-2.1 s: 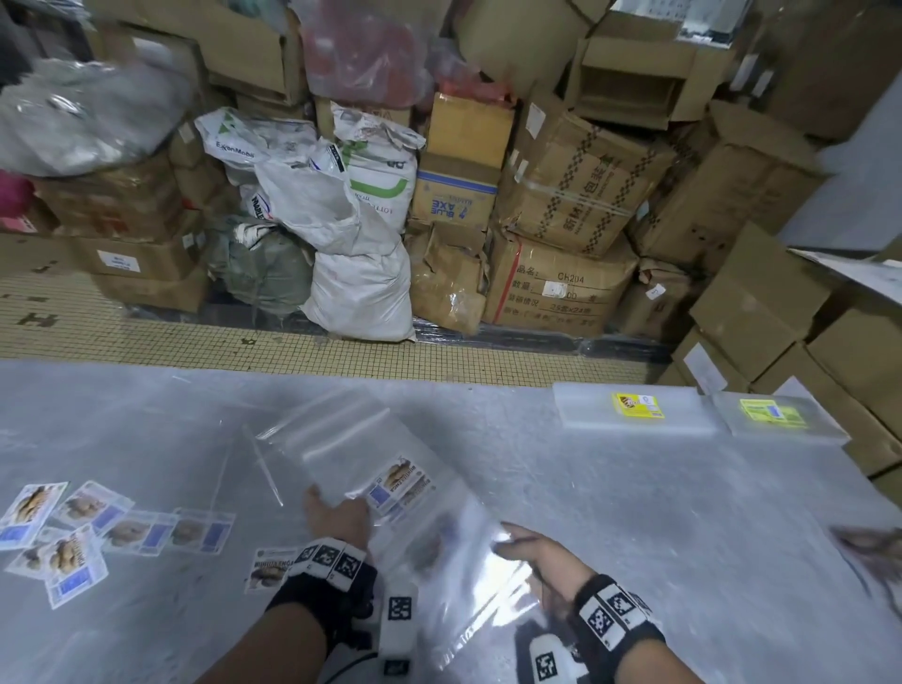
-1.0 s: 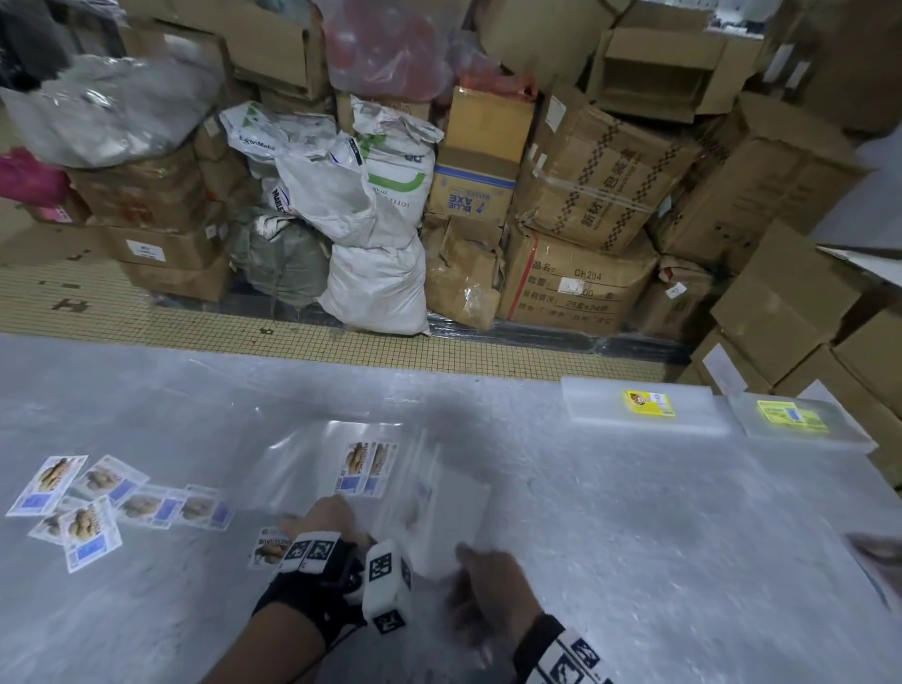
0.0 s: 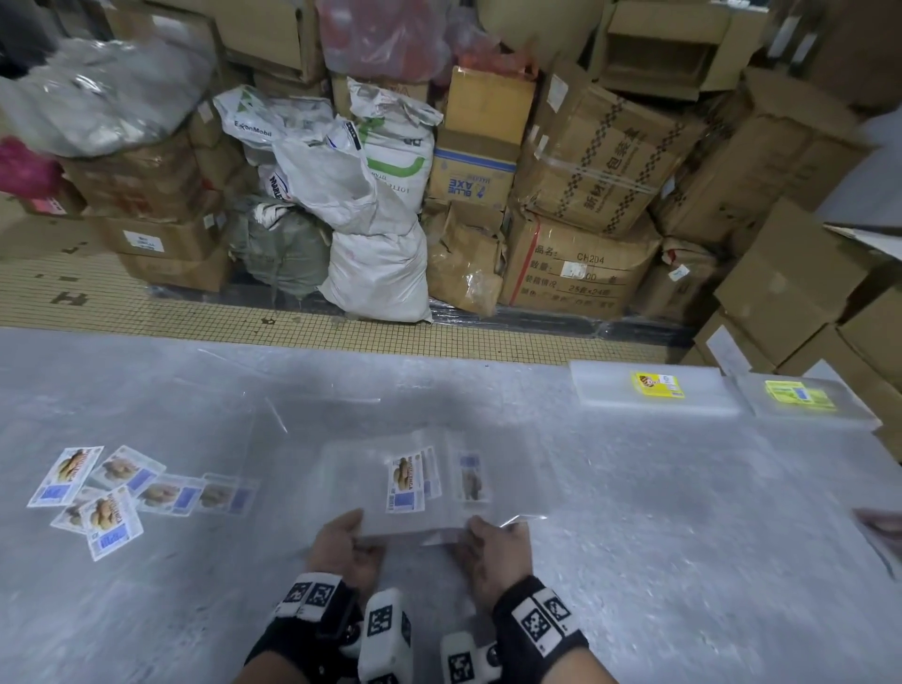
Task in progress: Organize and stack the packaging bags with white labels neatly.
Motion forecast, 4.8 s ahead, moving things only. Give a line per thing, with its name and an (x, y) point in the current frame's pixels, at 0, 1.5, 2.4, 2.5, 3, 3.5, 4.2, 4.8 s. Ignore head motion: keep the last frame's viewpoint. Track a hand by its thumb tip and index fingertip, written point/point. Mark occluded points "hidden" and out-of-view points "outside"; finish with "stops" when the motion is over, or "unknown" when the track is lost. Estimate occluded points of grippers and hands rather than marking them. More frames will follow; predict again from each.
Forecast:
stack of clear bags with white labels: (427, 484) (458, 502) (453, 498) (450, 497) (437, 488) (446, 498) (445, 507) (451, 526)
left hand: (370, 508)/(387, 507) (381, 535)/(337, 479) (365, 519)/(343, 471) (359, 515)/(347, 465) (370, 466)/(362, 428) (383, 477)/(337, 459) (447, 523)/(388, 491) (437, 524)/(396, 493)
right hand: (466, 529)/(488, 521) (562, 499)/(579, 475) (562, 506)/(566, 486) (561, 499)/(565, 479) (487, 454)/(483, 439) (481, 476)/(483, 444) (483, 489)/(488, 487) (493, 504)/(486, 496)

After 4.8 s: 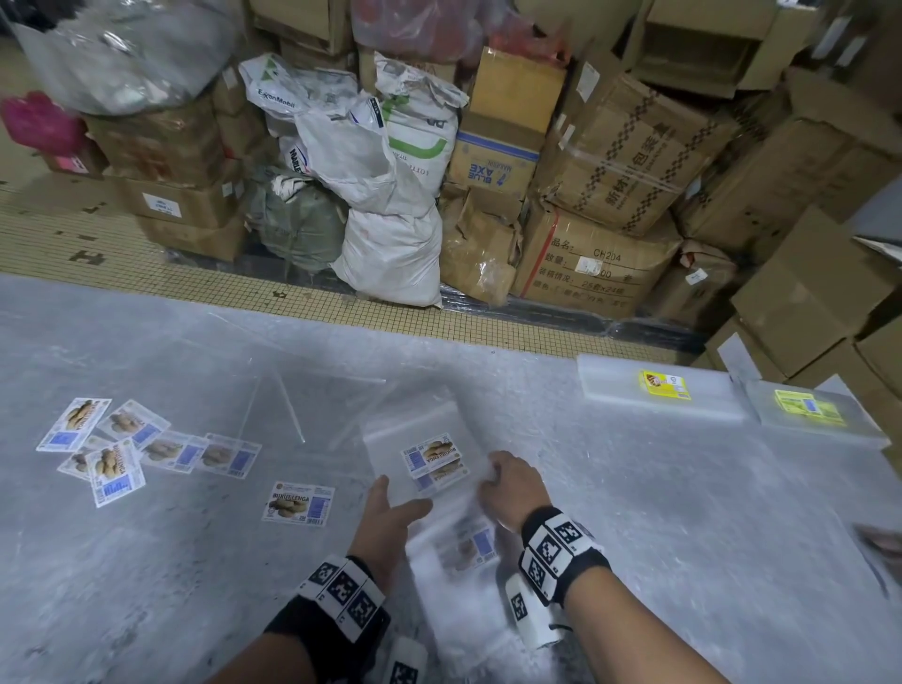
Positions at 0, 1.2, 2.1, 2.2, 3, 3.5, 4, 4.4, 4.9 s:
stack of clear bags with white labels: (445, 505) (456, 530) (455, 526) (455, 526) (452, 490) (471, 351) (481, 298) (478, 314) (482, 286)
left hand: (431, 502)/(393, 468) (429, 516)/(405, 478) (434, 511)/(426, 482) (433, 517)/(424, 479) (426, 501)/(429, 449) (436, 359)/(438, 341) (439, 301)/(433, 275) (442, 311)/(442, 293) (439, 292)/(439, 266)
right hand: (488, 488)/(482, 479) (498, 516)/(491, 480) (488, 516)/(480, 472) (494, 527)/(483, 474) (485, 512)/(479, 455) (492, 368)/(493, 343) (503, 333)/(514, 293) (504, 334)/(512, 305) (506, 312)/(518, 285)

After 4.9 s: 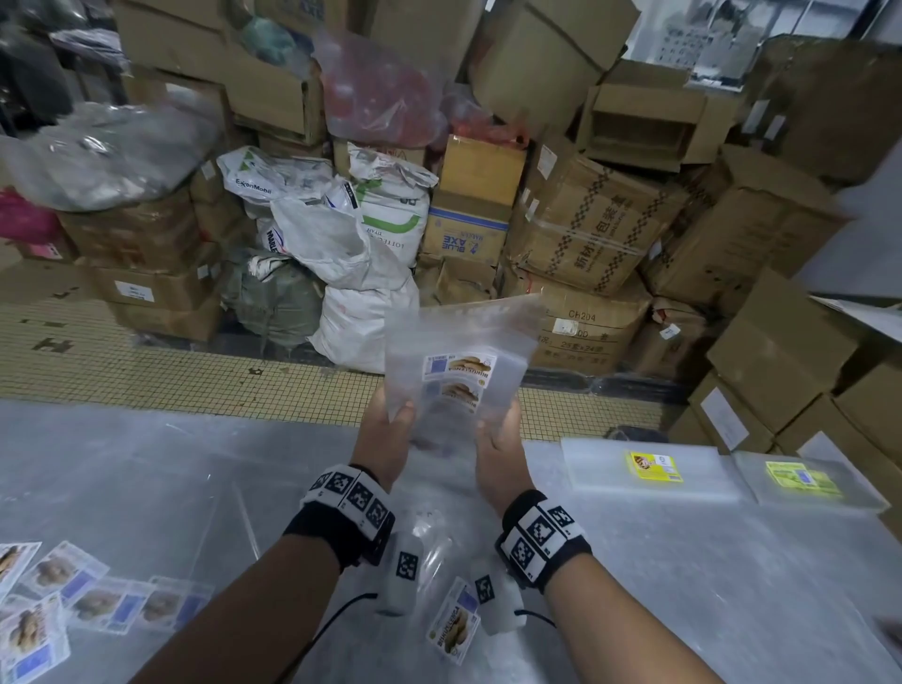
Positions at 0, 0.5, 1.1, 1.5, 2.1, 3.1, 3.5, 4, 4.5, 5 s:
stack of clear bags with white labels: (454, 392) (454, 373) (447, 402) (424, 515) (380, 581) (347, 608) (345, 619) (340, 615) (365, 613) (394, 619)
left hand: (409, 401)/(408, 373) (412, 381)/(412, 354) (412, 379)/(418, 362) (389, 496)/(396, 482) (324, 589)/(319, 579) (323, 636)/(329, 618) (321, 636)/(325, 645) (312, 639)/(323, 651) (295, 670)/(308, 643) (261, 663)/(261, 616)
right hand: (480, 417)/(491, 388) (482, 397)/(487, 372) (477, 381)/(469, 378) (455, 482)/(456, 458) (490, 629)/(475, 616) (452, 671)/(467, 636) outside outside outside/(455, 678) outside/(470, 677)

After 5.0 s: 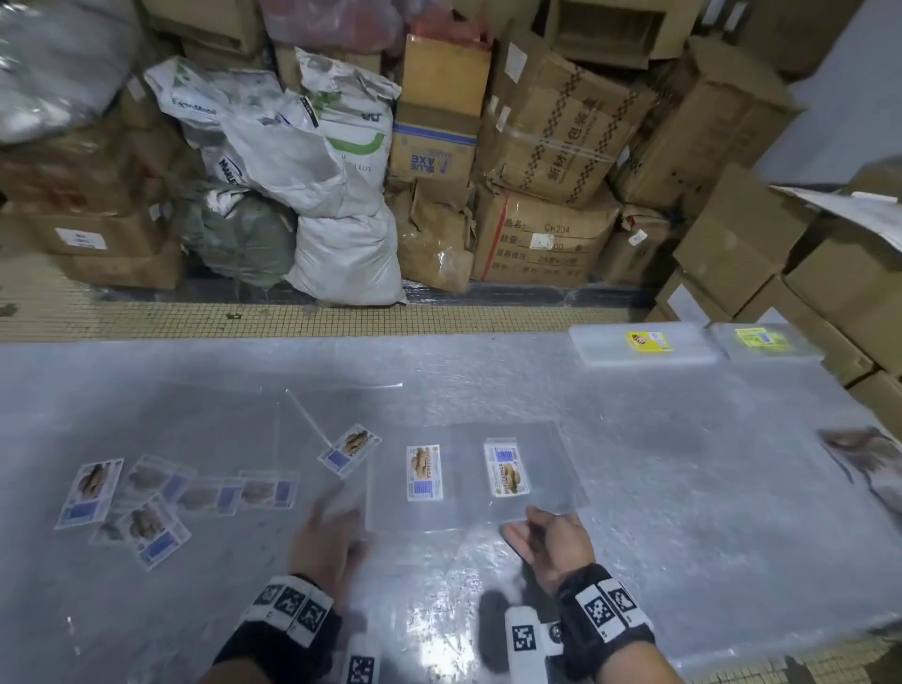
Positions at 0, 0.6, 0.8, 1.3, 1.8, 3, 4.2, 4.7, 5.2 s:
stack of clear bags with white labels: (458, 477) (464, 477) (463, 477) (458, 486) (454, 503) (475, 527) (466, 532) (448, 533) (443, 535)
left hand: (358, 520)/(347, 488) (321, 475)/(269, 453) (346, 480)/(316, 435) (392, 502)/(339, 490) (388, 530)/(340, 491) (433, 578)/(365, 499) (376, 540)/(340, 486) (356, 556)/(320, 485) (348, 555)/(325, 498)
right hand: (524, 519)/(528, 507) (531, 523)/(534, 508) (532, 520)/(537, 515) (533, 475)/(548, 451) (534, 470)/(554, 467) (479, 487)/(472, 452) (576, 536)/(574, 501) (566, 540)/(556, 503) (550, 522)/(542, 491)

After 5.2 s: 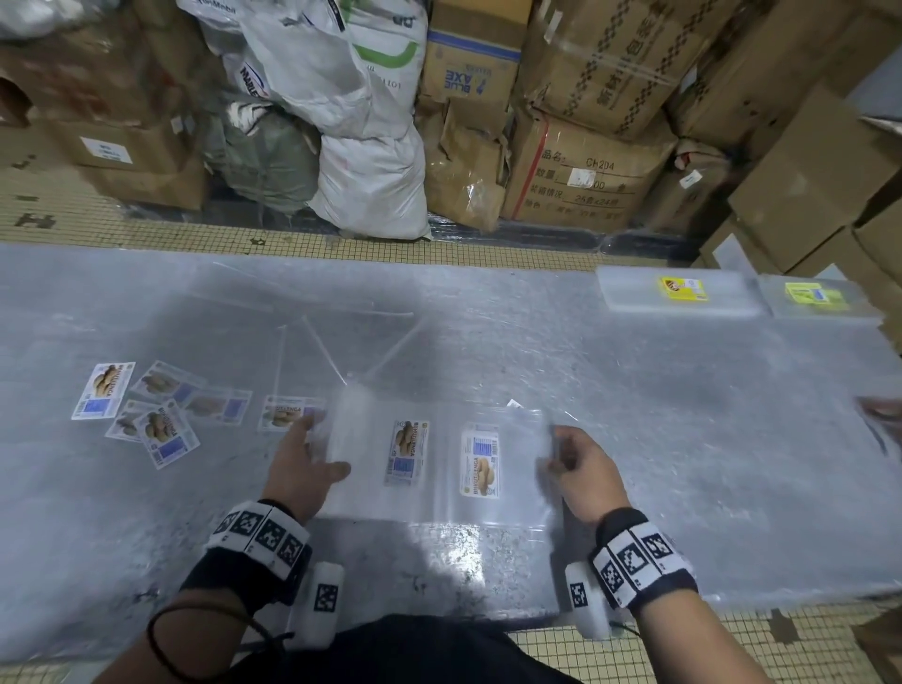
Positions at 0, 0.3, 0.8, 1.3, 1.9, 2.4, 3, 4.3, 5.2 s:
stack of clear bags with white labels: (440, 461) (428, 457) (424, 444) (435, 430) (445, 422) (443, 433) (450, 407) (445, 450) (455, 458)
single clear bag with white label: hidden hidden hidden hidden hidden hidden hidden (460, 379) (543, 241)
left hand: (346, 470)/(328, 417) (341, 451)/(341, 417) (336, 408)/(351, 372) (361, 363)/(335, 360) (416, 409)/(414, 396) (411, 422)/(407, 401) (429, 424)/(425, 370) (417, 461)/(424, 420) (419, 449)/(416, 413)
right hand: (550, 460)/(545, 429) (463, 423)/(459, 383) (440, 412)/(433, 381) (471, 404)/(459, 382) (476, 404)/(488, 382) (475, 420)/(469, 410) (483, 427)/(474, 380) (490, 314)/(482, 316) (609, 181)/(603, 180)

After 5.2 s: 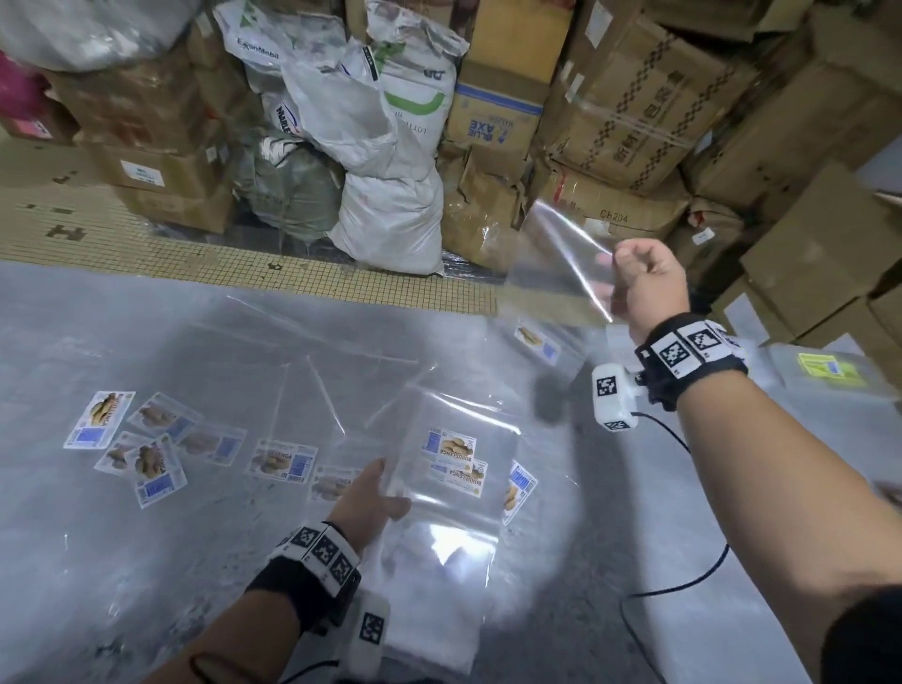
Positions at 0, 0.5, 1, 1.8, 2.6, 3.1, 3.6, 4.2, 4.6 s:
stack of clear bags with white labels: (448, 519) (439, 511) (435, 517) (439, 508) (427, 499) (431, 496) (435, 495) (438, 503) (437, 510)
single clear bag with white label: (552, 303) (480, 387) (450, 467) hidden hidden hidden hidden hidden hidden
left hand: (411, 507)/(411, 467) (404, 495)/(412, 455) (399, 475)/(416, 467) (408, 502)/(408, 464) (410, 494)/(399, 470) (408, 472)/(391, 460) (408, 485)/(396, 458) (407, 482)/(404, 460) (422, 516)/(413, 457)
right hand: (621, 251)/(615, 250) (549, 336)/(539, 329) (528, 411)/(513, 409) (500, 470)/(506, 453) (477, 487)/(465, 461) (478, 478)/(468, 455) (484, 494)/(472, 483) (483, 517)/(467, 471) (477, 516)/(482, 451)

